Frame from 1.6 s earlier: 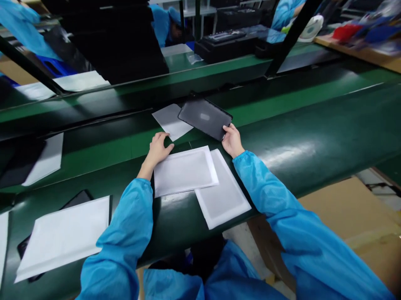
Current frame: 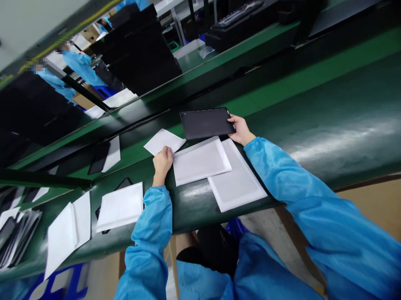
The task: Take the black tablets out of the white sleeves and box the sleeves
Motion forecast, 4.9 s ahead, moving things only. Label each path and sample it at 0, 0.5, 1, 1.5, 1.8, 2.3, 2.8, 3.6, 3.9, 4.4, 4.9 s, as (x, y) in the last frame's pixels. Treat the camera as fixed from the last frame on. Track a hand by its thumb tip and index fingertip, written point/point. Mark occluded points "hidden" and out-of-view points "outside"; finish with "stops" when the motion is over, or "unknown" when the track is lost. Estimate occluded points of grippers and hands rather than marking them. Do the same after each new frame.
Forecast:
black tablet: (207, 123) (207, 124) (208, 124) (210, 123) (207, 124) (206, 129) (213, 138) hidden hidden hidden hidden
white sleeve: (164, 142) (161, 138) (164, 141) (167, 144) (164, 142) (167, 152) (171, 147) (202, 175) (210, 244) (219, 281) (221, 275)
left hand: (168, 150)/(169, 152) (167, 147)/(167, 149) (172, 147)/(172, 149) (178, 150)/(176, 152) (177, 149)/(175, 153) (185, 142)/(186, 145) (193, 145)/(194, 149) (226, 188)/(227, 189) (253, 241)/(251, 244) (245, 268)/(246, 265) (190, 264)/(200, 242)
right hand: (227, 120)/(226, 115) (227, 120)/(227, 116) (226, 119)/(225, 117) (225, 119)/(224, 116) (223, 120)/(224, 117) (222, 126)/(224, 122) (220, 132)/(220, 129) (225, 181)/(229, 173) (243, 231)/(242, 210) (241, 241)/(238, 237) (246, 230)/(243, 227)

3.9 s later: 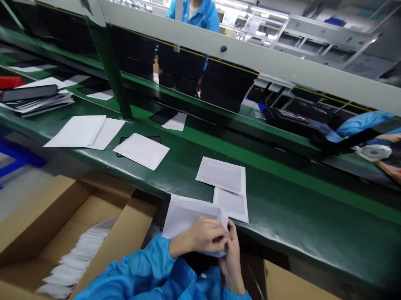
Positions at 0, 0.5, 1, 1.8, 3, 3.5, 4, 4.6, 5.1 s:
white sleeve: (193, 221) (184, 245) (199, 236) (225, 170) (219, 192) (222, 202) hidden hidden hidden
white sleeve with tablet inside: (231, 204) (231, 204) (231, 204) (231, 204) (241, 208) (245, 203) (247, 194) (226, 154) (233, 160)
left hand: (223, 240)/(219, 242) (202, 255)/(202, 255) (180, 218)/(183, 216) (206, 163)/(207, 155) (223, 173)/(226, 163) (230, 177)/(229, 172) (231, 180)/(226, 176) (207, 152)/(207, 143) (211, 156)/(213, 149)
right hand: (219, 230)/(222, 220) (212, 236)/(206, 235) (225, 229)/(220, 229) (241, 176)/(247, 172) (231, 219)/(237, 213) (235, 222)/(245, 215) (245, 209)/(254, 204) (231, 166)/(244, 165) unknown

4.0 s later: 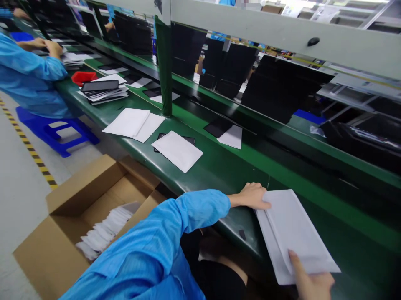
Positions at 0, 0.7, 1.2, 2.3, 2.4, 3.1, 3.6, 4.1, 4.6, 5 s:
white sleeve with tablet inside: (296, 233) (274, 175) (278, 185) (254, 190) stops
black tablet: (218, 127) (218, 127) (218, 127) (250, 136) (253, 137) (395, 207) outside (364, 186) (325, 183) (314, 178)
white sleeve: (232, 137) (232, 137) (232, 137) (232, 137) (232, 137) (232, 137) (232, 137) (295, 154) (298, 153) (303, 153)
left hand: (271, 206)/(264, 199) (244, 165)/(246, 154) (248, 170)/(252, 162) (229, 142)/(231, 144) (233, 141)/(234, 143) (276, 213)/(305, 216) (240, 153)/(243, 151) (245, 156)/(244, 158) (247, 157)/(247, 159) (252, 157)/(251, 158)
right hand: (286, 250)/(300, 247) (276, 190)/(292, 191) unknown

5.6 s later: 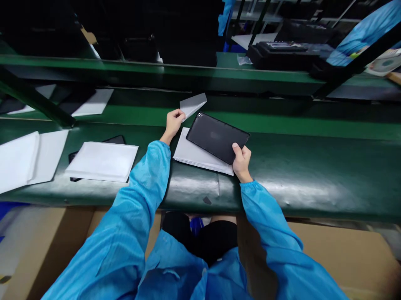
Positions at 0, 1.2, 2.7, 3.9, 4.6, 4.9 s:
black tablet: (217, 138) (221, 134) (224, 134) (217, 159) hidden hidden
white sleeve: (192, 105) (178, 131) (167, 141) (188, 154) (203, 157) (204, 158)
left hand: (183, 118)/(183, 119) (194, 153)/(192, 147) (190, 137)/(188, 137) (213, 151)/(212, 151) (233, 152)/(232, 153) (225, 159)/(224, 158)
right hand: (233, 143)/(230, 149) (236, 137)/(227, 140) (241, 138)/(233, 137) (220, 166)/(214, 158) (227, 160)/(220, 148) (223, 153)/(220, 145)

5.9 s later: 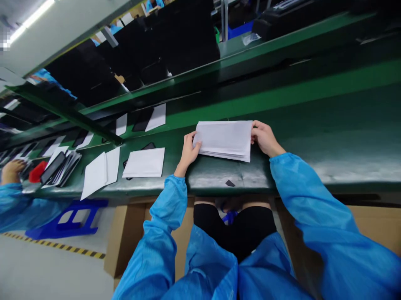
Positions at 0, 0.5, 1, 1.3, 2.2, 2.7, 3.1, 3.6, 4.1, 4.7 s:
white sleeve: (223, 137) (227, 139) (236, 136) (241, 125) (235, 129) (231, 133) (239, 132) stops
black tablet: (148, 147) (148, 147) (148, 147) (148, 147) (148, 147) (148, 147) (148, 147) (148, 147) (148, 147) (144, 159)
white sleeve: (145, 163) (145, 163) (145, 163) (145, 163) (145, 163) (145, 163) (142, 167) (171, 182) (146, 182) (138, 185)
left hand: (199, 142)/(196, 133) (206, 146)/(197, 130) (219, 143)/(210, 129) (218, 142)/(209, 130) (216, 140)/(208, 134) (187, 163)/(187, 158) (161, 168)/(163, 168) (150, 189)/(150, 189) (131, 195)/(125, 195) (151, 188)/(152, 190)
right hand: (245, 134)/(251, 130) (247, 129)/(250, 125) (250, 125)/(258, 115) (249, 126)/(254, 118) (245, 127)/(255, 119) (255, 127)/(259, 122) (247, 139)/(252, 137) (191, 160)/(189, 152) (159, 181)/(160, 178) (155, 158)/(154, 155)

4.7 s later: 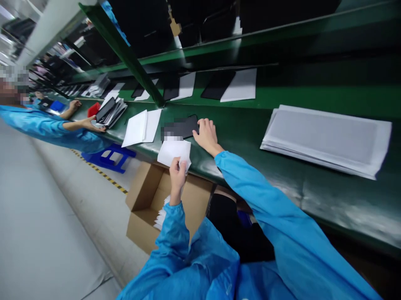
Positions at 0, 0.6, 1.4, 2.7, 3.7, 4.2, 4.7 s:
black tablet: (182, 128) (207, 135) (240, 127) (316, 123) (303, 127) (284, 128) (299, 138)
white sleeve: (175, 153) (175, 157) (206, 138) (235, 110) (241, 107) (253, 112) (273, 116)
left hand: (185, 160)/(184, 163) (189, 163)/(191, 164) (216, 150)/(215, 154) (254, 115)/(254, 120) (265, 116)/(261, 121) (275, 121)/(271, 126) (295, 137)/(287, 143)
right hand: (195, 132)/(195, 128) (223, 133)/(225, 121) (254, 126)/(258, 122) (340, 130)/(349, 117) (323, 130)/(328, 124) (299, 141)/(295, 130) (285, 145)/(291, 134)

